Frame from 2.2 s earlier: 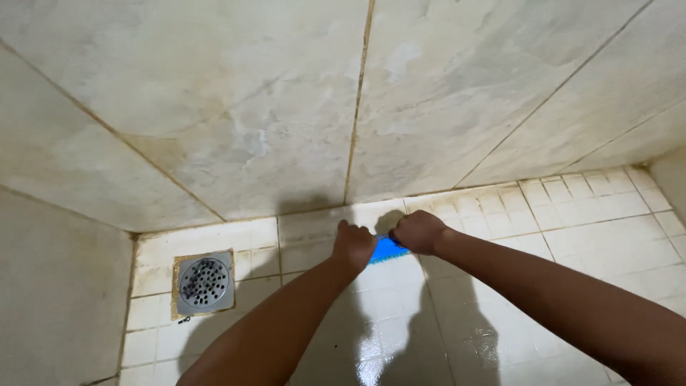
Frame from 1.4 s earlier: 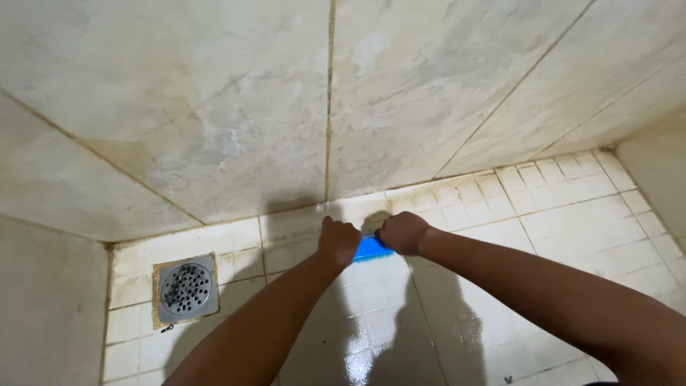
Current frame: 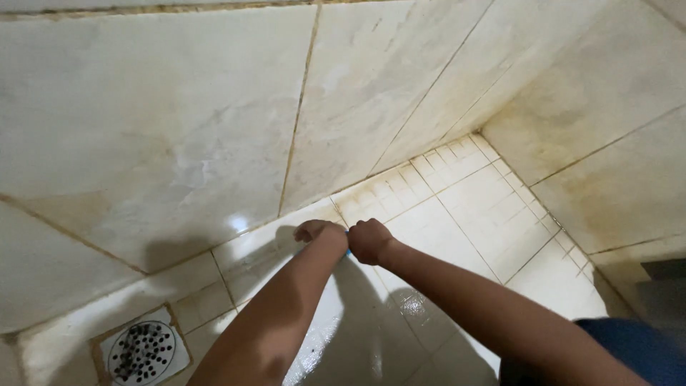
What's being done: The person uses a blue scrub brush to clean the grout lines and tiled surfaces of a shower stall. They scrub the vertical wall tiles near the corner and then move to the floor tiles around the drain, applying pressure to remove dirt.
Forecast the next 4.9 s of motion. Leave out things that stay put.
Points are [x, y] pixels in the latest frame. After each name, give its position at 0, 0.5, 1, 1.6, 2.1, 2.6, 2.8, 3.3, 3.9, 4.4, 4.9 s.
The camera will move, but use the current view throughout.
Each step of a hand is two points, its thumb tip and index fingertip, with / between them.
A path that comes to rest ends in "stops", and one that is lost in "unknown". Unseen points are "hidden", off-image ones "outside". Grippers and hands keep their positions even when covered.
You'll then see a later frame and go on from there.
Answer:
blue scrub brush: [347, 253] [304, 254] [299, 253] [301, 262] [294, 262] [300, 266] [299, 264] [302, 265] [308, 260] [314, 261] [324, 263]
left hand: [319, 261]/[316, 247] [324, 253]/[312, 239] [317, 254]/[302, 241] [272, 270]/[272, 262] [273, 281]/[274, 279] [280, 263]/[280, 268] [281, 265]/[279, 269] [281, 267]/[281, 271] [284, 267]/[287, 267] [290, 268]/[293, 268] [300, 267]/[302, 268]
right hand: [364, 249]/[365, 249] [367, 246]/[367, 245] [368, 237]/[363, 226] [318, 239]/[313, 234] [318, 249]/[316, 248] [320, 258]/[324, 255] [321, 250]/[324, 250] [319, 250]/[324, 248] [321, 247]/[325, 245] [331, 251]/[329, 246] [343, 253]/[340, 250]

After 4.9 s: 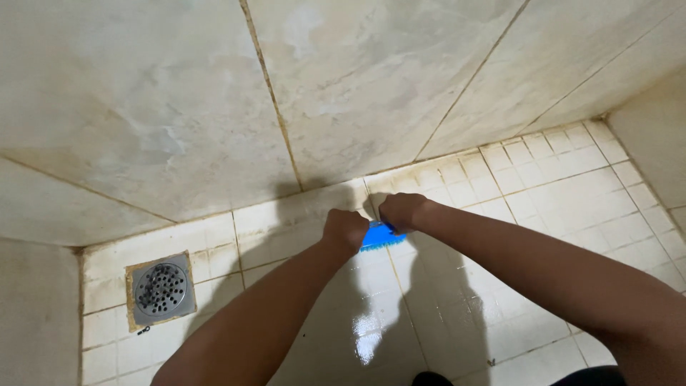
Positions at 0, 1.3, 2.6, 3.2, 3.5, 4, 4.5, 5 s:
blue scrub brush: [377, 237] [361, 227] [371, 224] [375, 229] [373, 225] [372, 231] [360, 234] [341, 241]
left hand: [354, 237]/[355, 237] [340, 223]/[340, 221] [356, 235]/[351, 228] [357, 239]/[353, 231] [351, 233]/[351, 229] [349, 233]/[348, 229] [335, 242]/[336, 238] [317, 246]/[318, 244]
right hand: [398, 230]/[396, 227] [383, 212]/[385, 214] [395, 209]/[396, 210] [398, 214]/[400, 212] [397, 208]/[400, 209] [388, 225]/[396, 215] [379, 234]/[386, 221] [360, 238]/[370, 228]

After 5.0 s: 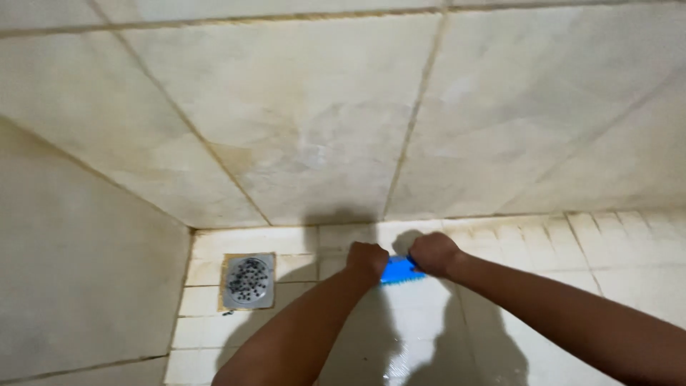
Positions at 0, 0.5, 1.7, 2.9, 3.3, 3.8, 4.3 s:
blue scrub brush: [397, 270] [403, 262] [418, 261] [416, 257] [434, 265] [419, 265] [418, 258]
left hand: [373, 270]/[374, 269] [383, 258]/[385, 262] [398, 251]/[400, 255] [392, 257]/[395, 258] [410, 255]/[412, 259] [395, 254]/[396, 256] [401, 251]/[400, 256]
right hand: [416, 270]/[426, 263] [420, 268]/[432, 256] [435, 262]/[443, 254] [433, 258]/[442, 248] [454, 268]/[464, 260] [437, 269]/[443, 261] [440, 254]/[447, 254]

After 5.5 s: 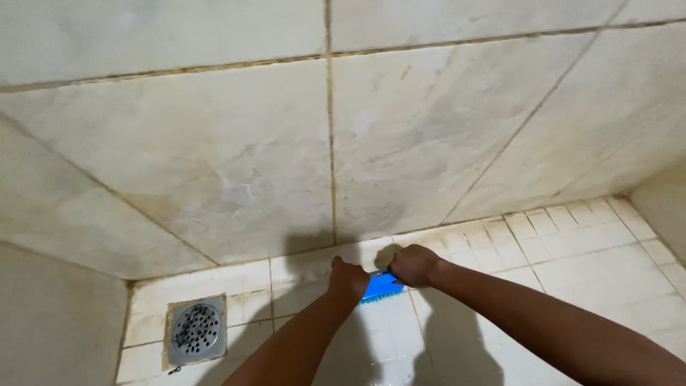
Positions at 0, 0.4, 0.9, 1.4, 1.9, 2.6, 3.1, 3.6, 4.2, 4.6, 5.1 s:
blue scrub brush: [378, 286] [365, 290] [373, 284] [364, 284] [371, 296] [373, 291] [357, 298] [356, 283] [350, 284] [353, 286] [362, 290]
left hand: [354, 284]/[356, 287] [344, 281]/[344, 285] [352, 277]/[353, 281] [344, 275]/[345, 277] [346, 297]/[349, 297] [347, 294]/[350, 289] [319, 294]/[312, 286] [330, 285]/[331, 285] [329, 284]/[332, 283] [334, 283]/[334, 283] [345, 287]/[346, 287]
right hand: [399, 287]/[405, 278] [387, 291]/[393, 283] [401, 277]/[405, 278] [393, 279]/[393, 279] [398, 283]/[401, 282] [395, 290]/[400, 279] [387, 292]/[396, 286] [380, 278]/[389, 276] [370, 279]/[369, 277] [373, 281]/[371, 279] [386, 282]/[385, 285]

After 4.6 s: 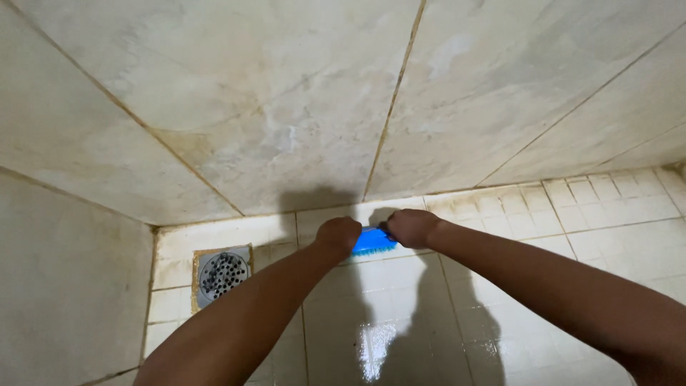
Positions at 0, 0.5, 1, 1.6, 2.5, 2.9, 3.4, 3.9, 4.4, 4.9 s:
blue scrub brush: [370, 241] [380, 245] [382, 251] [378, 253] [358, 254] [360, 253] [370, 253] [378, 252] [382, 252] [384, 254]
left hand: [350, 238]/[350, 237] [362, 242]/[362, 242] [360, 253]/[363, 250] [357, 257]/[357, 255] [337, 249]/[340, 245] [340, 253]/[343, 248] [349, 252]/[351, 248] [359, 251]/[359, 249] [362, 249]/[362, 249] [366, 249]/[366, 248]
right hand: [392, 236]/[389, 234] [405, 238]/[404, 240] [406, 245]/[406, 244] [403, 247]/[406, 245] [382, 250]/[384, 247] [383, 245]/[378, 244] [395, 245]/[396, 245] [401, 243]/[402, 244] [406, 241]/[407, 243] [408, 242]/[409, 243]

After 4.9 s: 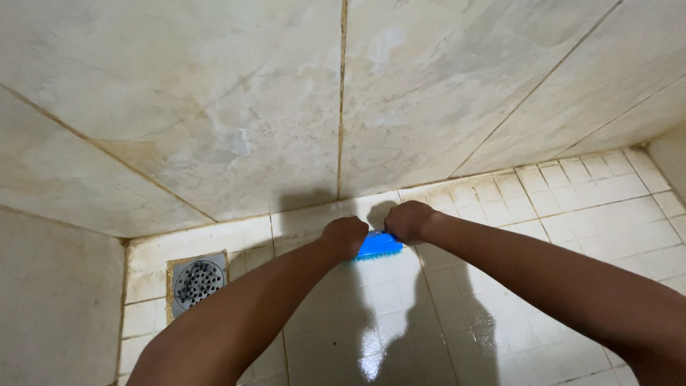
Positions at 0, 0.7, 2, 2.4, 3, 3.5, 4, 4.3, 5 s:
blue scrub brush: [375, 246] [368, 242] [361, 243] stops
left hand: [357, 242]/[357, 241] [353, 237]/[351, 236] [341, 244]/[344, 234] [342, 240]/[346, 234] [346, 234]/[347, 234] stops
right hand: [399, 233]/[400, 234] [392, 239]/[396, 236] [388, 237]/[389, 236] [385, 240]/[391, 237] [389, 234]/[395, 233] [390, 237]/[395, 231] [391, 243]/[397, 235] [390, 240]/[396, 233] [383, 240]/[390, 234]

